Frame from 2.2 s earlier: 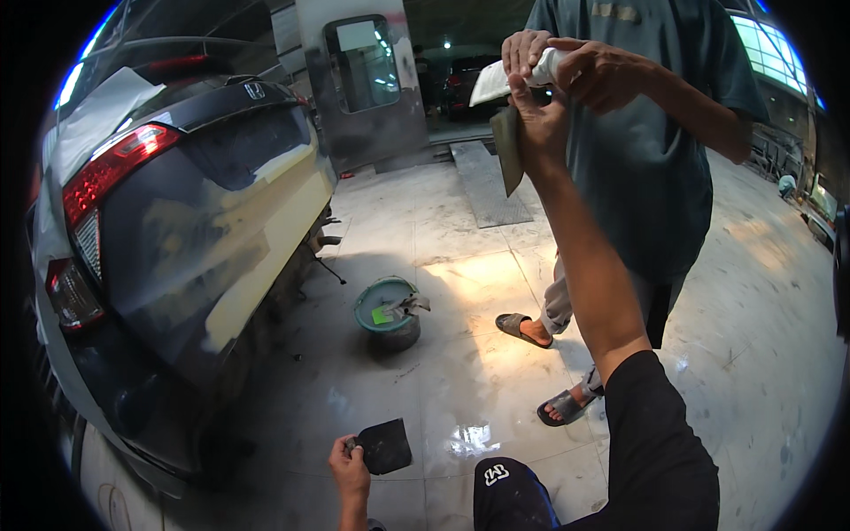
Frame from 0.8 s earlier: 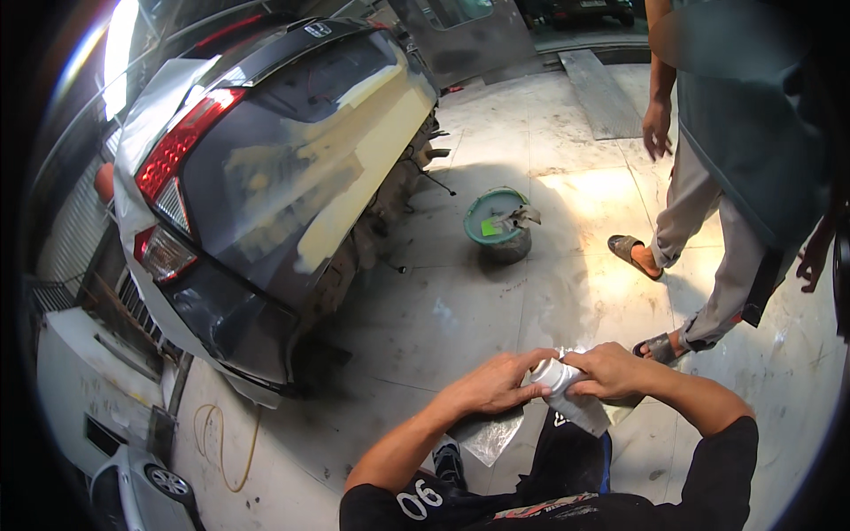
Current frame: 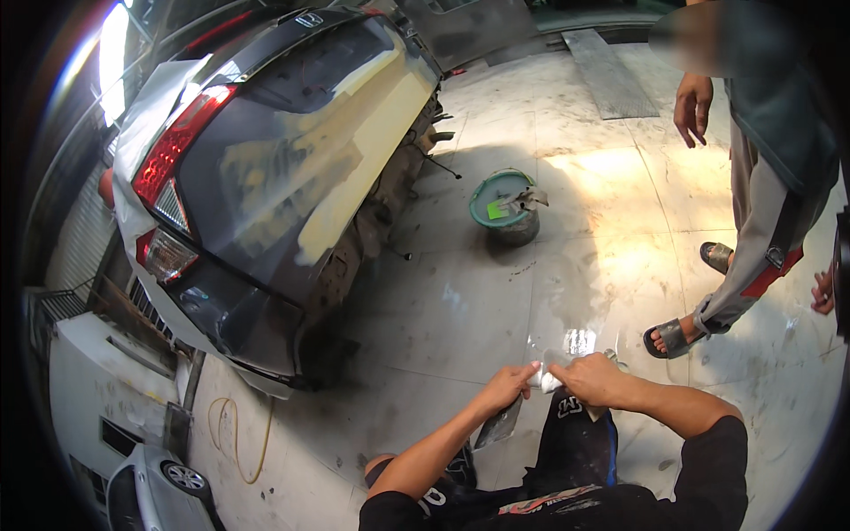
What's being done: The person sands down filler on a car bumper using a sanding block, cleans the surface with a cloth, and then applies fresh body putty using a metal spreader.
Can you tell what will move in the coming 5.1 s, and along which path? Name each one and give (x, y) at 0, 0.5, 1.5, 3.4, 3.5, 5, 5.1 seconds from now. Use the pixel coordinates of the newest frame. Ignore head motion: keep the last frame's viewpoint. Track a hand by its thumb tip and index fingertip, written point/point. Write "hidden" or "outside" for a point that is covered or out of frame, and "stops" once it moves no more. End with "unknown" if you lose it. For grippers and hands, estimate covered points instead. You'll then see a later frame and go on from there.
wide dark putty scraper: (499, 422) (494, 403) (621, 389) (593, 376) (592, 376) (428, 367) (425, 363)
small metal spreader: (612, 364) (667, 392) (685, 460) (658, 396) (658, 397) (633, 360) (634, 353)
white putty tube: (571, 388) (657, 358) (691, 440) (645, 398) (644, 399) (668, 350) (670, 347)
white tube cap: (535, 376) (495, 359) (639, 349) (629, 339) stops
left hand: (535, 364)/(532, 379) (500, 358)/(499, 363) (642, 356)/(626, 345) (590, 351)/(588, 360) (589, 352)/(587, 360) (416, 380)/(419, 366) (413, 378)/(417, 363)
right hand: (565, 387)/(563, 371) (653, 355)/(656, 326) (693, 428)/(704, 409) (624, 390)/(622, 376) (624, 390)/(622, 376) (638, 351)/(639, 345) (638, 346)/(640, 339)

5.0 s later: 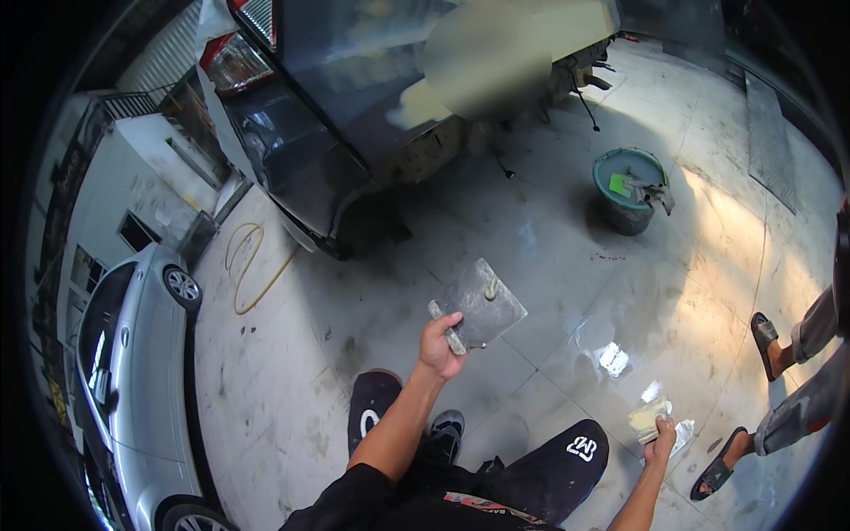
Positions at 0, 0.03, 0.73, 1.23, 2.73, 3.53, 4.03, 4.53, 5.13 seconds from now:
wide dark putty scraper: (478, 305) (478, 299) (352, 199) (368, 190) (403, 214) (406, 220) (284, 125) (300, 33) (296, 30)
small metal spreader: (648, 421) (654, 416) (453, 186) (403, 166) (446, 185) (428, 208) (448, 208) (410, 141) (410, 133)
left hand: (457, 312)/(469, 298) (455, 309)/(469, 295) (330, 211)/(343, 192) (350, 196)/(367, 179) (382, 211)/(401, 199) (391, 214)/(406, 206) (259, 146)/(279, 120) (303, 25)/(307, 7) (295, 29)/(289, 20)
right hand: (658, 417)/(663, 411) (662, 414)/(667, 407) (470, 211)/(447, 185) (418, 195)/(392, 174) (467, 204)/(441, 190) (444, 223)/(423, 219) (460, 210)/(456, 195) (429, 164)/(403, 138) (422, 156)/(405, 135)

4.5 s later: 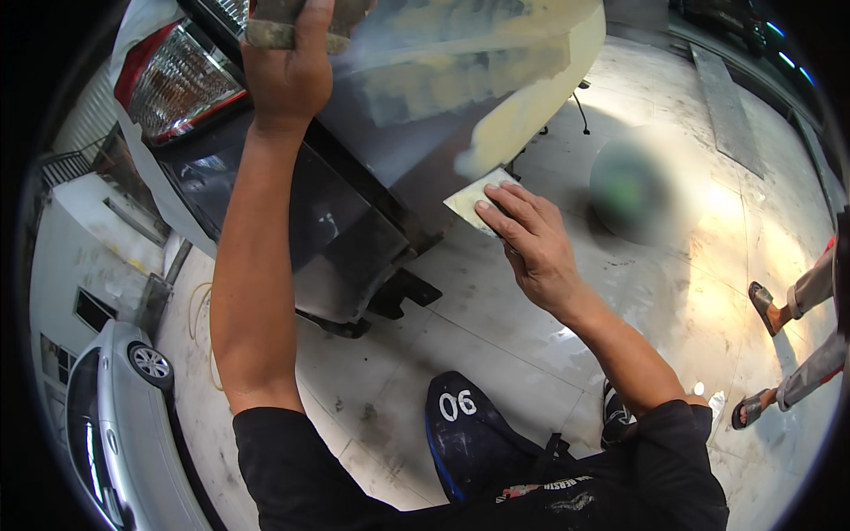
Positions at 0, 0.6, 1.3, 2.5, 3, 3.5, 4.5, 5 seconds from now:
wide dark putty scraper: (303, 13) (276, 19) (298, 35) hidden hidden (339, 54) hidden hidden
small metal spreader: (485, 204) (476, 189) (450, 181) (461, 198) (469, 220) (479, 245) (461, 169) (463, 177)
left hand: outside (273, 17)/outside (292, 6)/outside unknown
right hand: (511, 234)/(483, 205) (496, 221)/(473, 195) (463, 215)/(440, 190) (472, 227)/(447, 205) (468, 246)/(454, 228) (492, 264)/(476, 243) (479, 195)/(450, 171) (479, 205)/(452, 182)

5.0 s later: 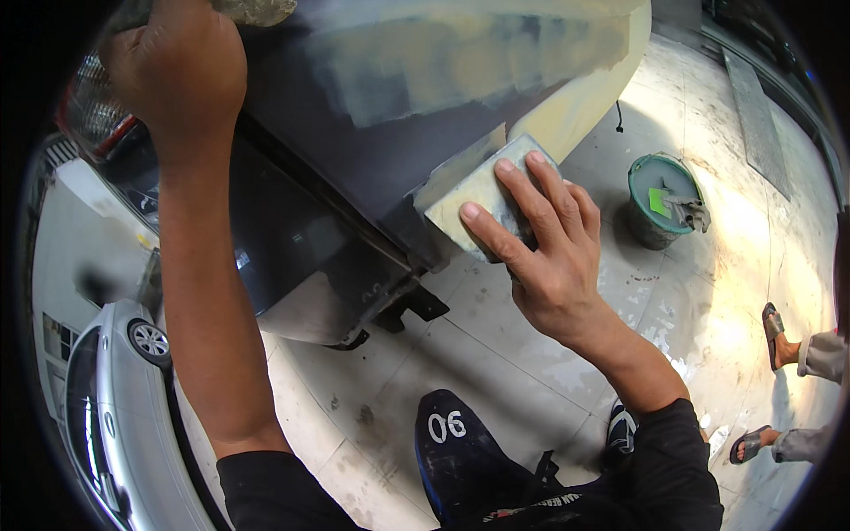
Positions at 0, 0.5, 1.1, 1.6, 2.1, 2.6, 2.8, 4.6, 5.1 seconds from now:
wide dark putty scraper: hidden (256, 12) outside outside (221, 6) outside outside outside outside
small metal spreader: (487, 198) (502, 250) (513, 165) (503, 157) (505, 204) (511, 248) (529, 198) (544, 215) (547, 119)
right hand: (506, 237)/(472, 205) (506, 277)/(484, 257) (530, 205)/(497, 170) (524, 198)/(492, 163) (520, 240)/(489, 214) (522, 264)/(499, 246) (543, 232)/(518, 204) (553, 237)/(535, 220) (567, 153)/(538, 122)

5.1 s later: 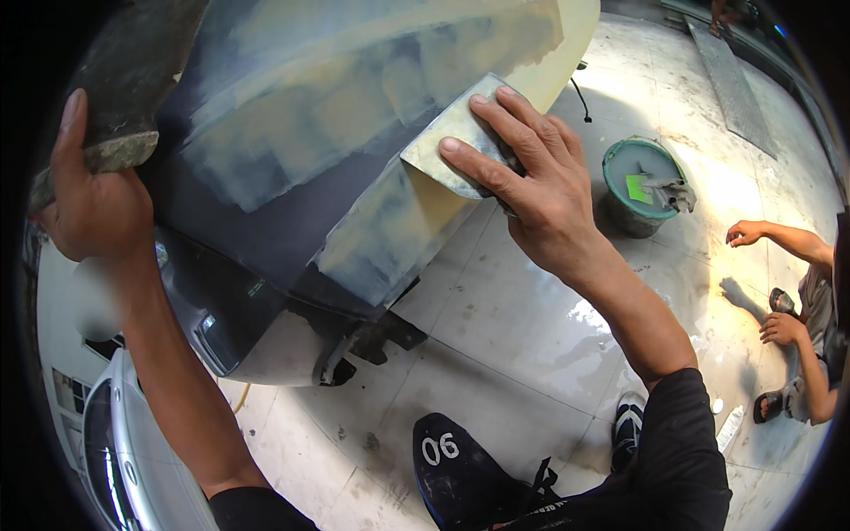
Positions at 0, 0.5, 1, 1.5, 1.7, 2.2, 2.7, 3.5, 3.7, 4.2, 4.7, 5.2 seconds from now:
wide dark putty scraper: (126, 82) (131, 85) (132, 74) (133, 62) (132, 59) (117, 74) (119, 79) (129, 69) (118, 81) (110, 94) (104, 106) (99, 114)
small metal spreader: (462, 139) (461, 140) (489, 220) (518, 139) (501, 110) (492, 138) (501, 196) (507, 87) (514, 112) (514, 139) (542, 158) (518, 65)
right hand: (496, 170)/(448, 147) (508, 169)/(449, 148) (501, 244)/(471, 230) (539, 172)/(506, 144) (522, 141)/(483, 113) (523, 167)/(478, 145) (515, 217)/(486, 205) (537, 119)/(501, 88) (535, 133)/(504, 105) (541, 167)/(503, 142) (556, 182)/(534, 159) (545, 98)/(513, 69)

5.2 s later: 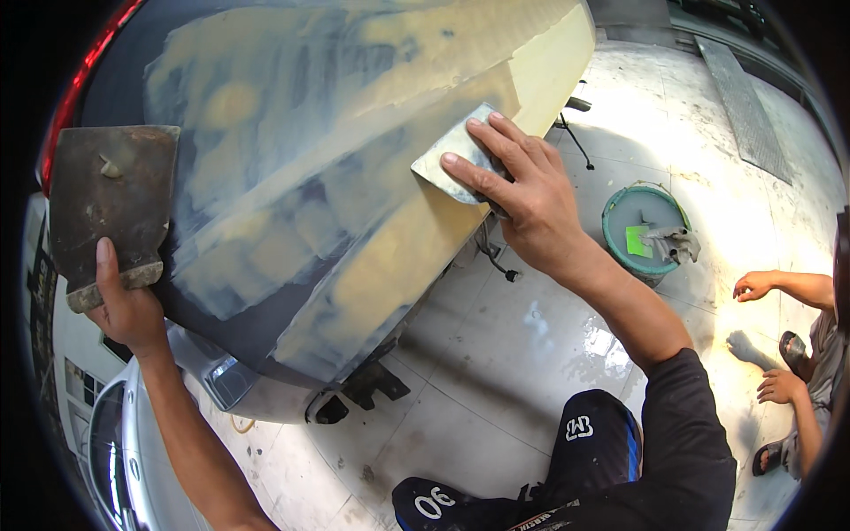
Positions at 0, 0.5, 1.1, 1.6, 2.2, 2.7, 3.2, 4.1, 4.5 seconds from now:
small metal spreader: (460, 157) (459, 149) (485, 243) (472, 133) (456, 126) (472, 187) (506, 233) (478, 107) (478, 147)
right hand: (493, 186)/(449, 166) (498, 177)/(453, 156) (505, 261)/(475, 250) (510, 161)/(467, 134) (485, 154)/(448, 126) (504, 211)/(461, 191) (526, 244)/(497, 228) (506, 134)/(468, 109) (510, 169)/(472, 150)

